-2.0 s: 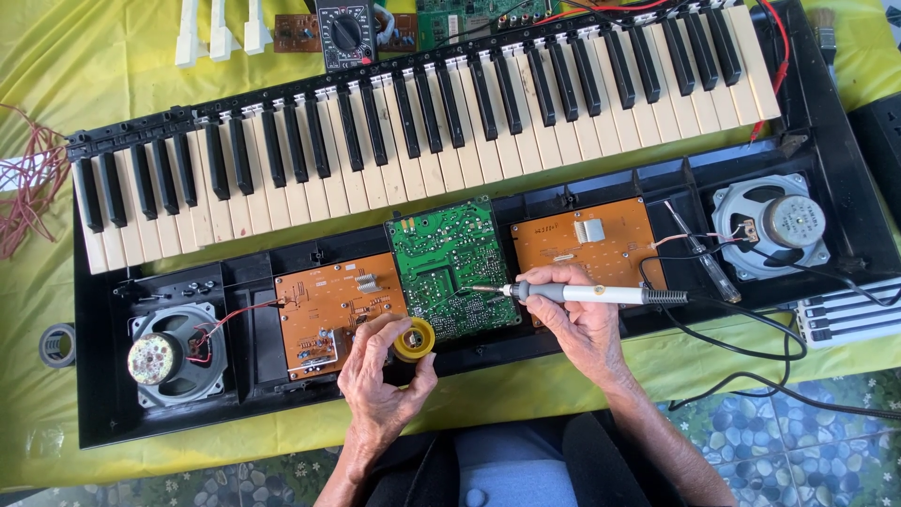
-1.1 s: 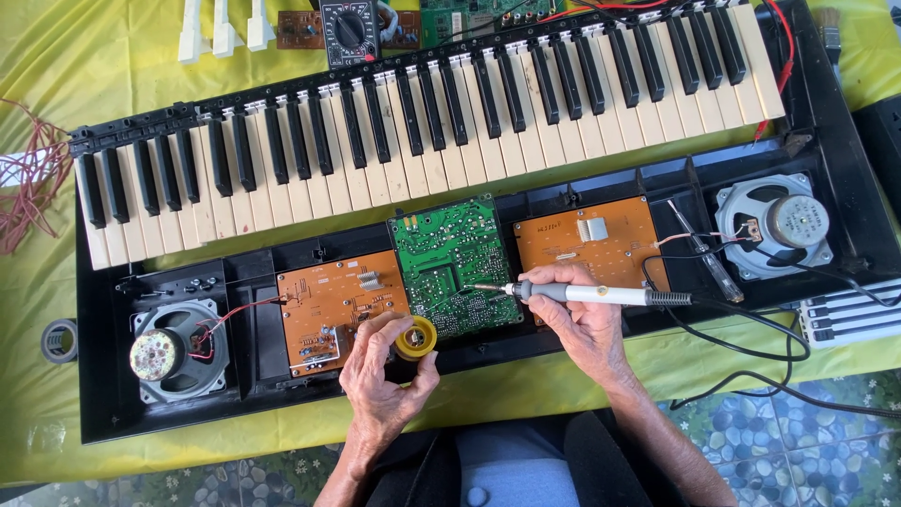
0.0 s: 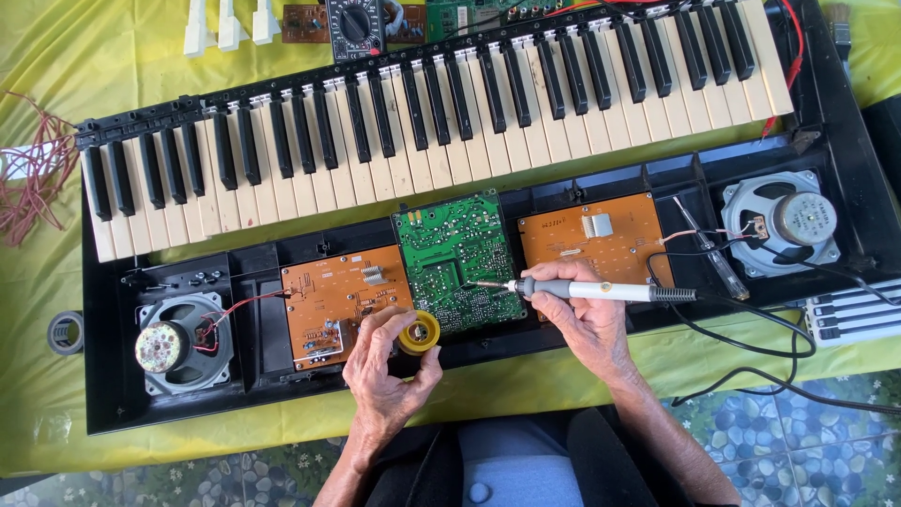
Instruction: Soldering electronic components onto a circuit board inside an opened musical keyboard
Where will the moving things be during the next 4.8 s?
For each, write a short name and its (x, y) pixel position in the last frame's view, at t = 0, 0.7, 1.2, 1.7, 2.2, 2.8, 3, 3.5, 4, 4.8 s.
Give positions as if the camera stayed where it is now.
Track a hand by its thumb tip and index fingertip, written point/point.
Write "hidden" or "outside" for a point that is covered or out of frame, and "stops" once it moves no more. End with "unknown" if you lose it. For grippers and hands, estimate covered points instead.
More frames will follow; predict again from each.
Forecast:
white and gray soldering iron: (584, 290) (584, 290) (583, 291) (581, 292) (561, 291) (549, 290) stops
yellow solder wire spool: (417, 332) (417, 333) (418, 332) (418, 335) (398, 338) (392, 338) stops
left hand: (430, 342)/(413, 315) (432, 341)/(414, 316) (432, 341)/(415, 316) (432, 342)/(414, 318) (413, 347)/(393, 321) (407, 347)/(388, 320) stops
right hand: (536, 297)/(537, 275) (536, 298)/(538, 276) (535, 299)/(537, 277) (534, 300)/(535, 278) (515, 297)/(515, 278) (505, 301)/(504, 281) stops

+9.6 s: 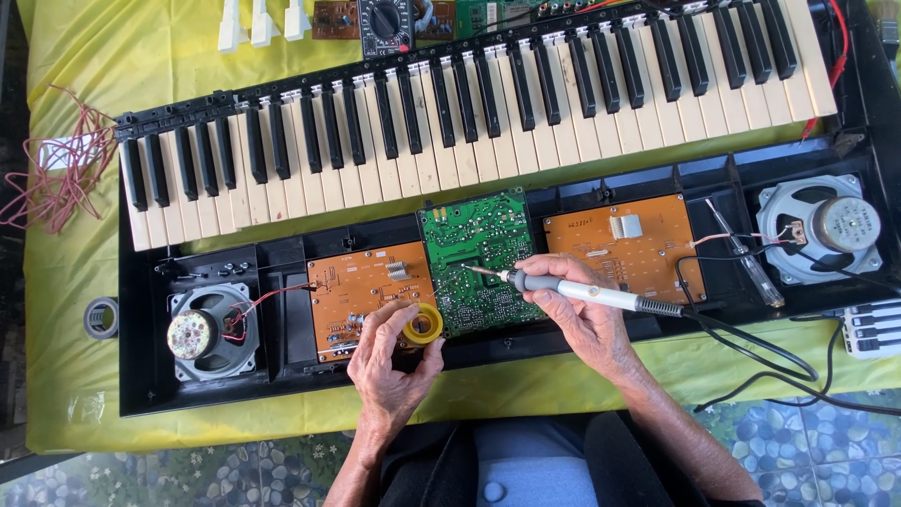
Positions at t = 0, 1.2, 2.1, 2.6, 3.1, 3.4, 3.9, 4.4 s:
white and gray soldering iron: (572, 289) (575, 290) (579, 291) (579, 291) (578, 292) (576, 293) (580, 293) (857, 293)
yellow solder wire spool: (421, 325) (418, 327) (418, 331) (417, 334) (416, 337) stops
left hand: (436, 332)/(415, 308) (434, 334)/(415, 311) (433, 339)/(415, 314) (434, 341)/(415, 315) (432, 344)/(415, 319) (432, 347)/(413, 321) (432, 348)/(415, 322) (428, 349)/(406, 327)
right hand: (540, 291)/(528, 271) (542, 293)/(530, 274) (548, 292)/(534, 274) (547, 294)/(533, 278) (544, 294)/(531, 281) (543, 296)/(531, 282) (544, 296)/(531, 280) (798, 259)/(810, 242)

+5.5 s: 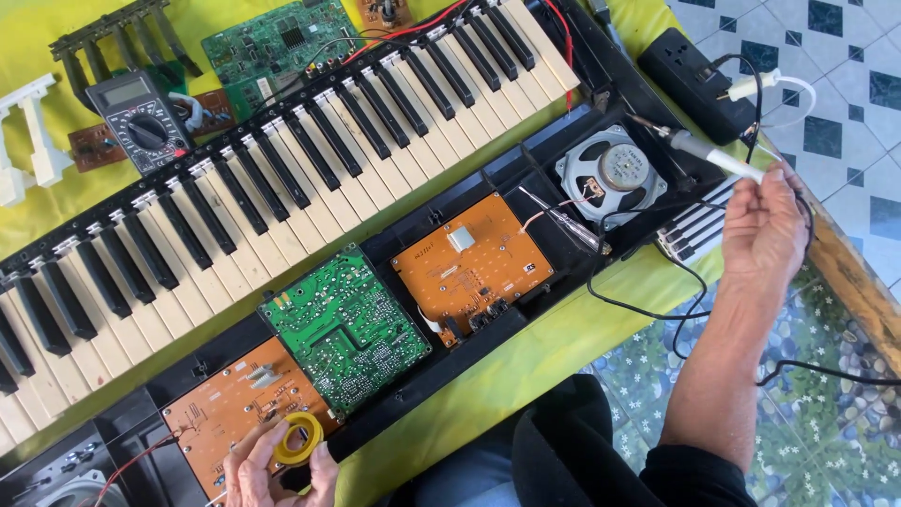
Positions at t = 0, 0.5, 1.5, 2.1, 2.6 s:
white and gray soldering iron: (715, 158) (705, 173) stops
right hand: (772, 169)/(777, 165) (705, 209)/(705, 208) (709, 220)/(711, 225) (500, 310)/(499, 305) (392, 331)/(384, 295)

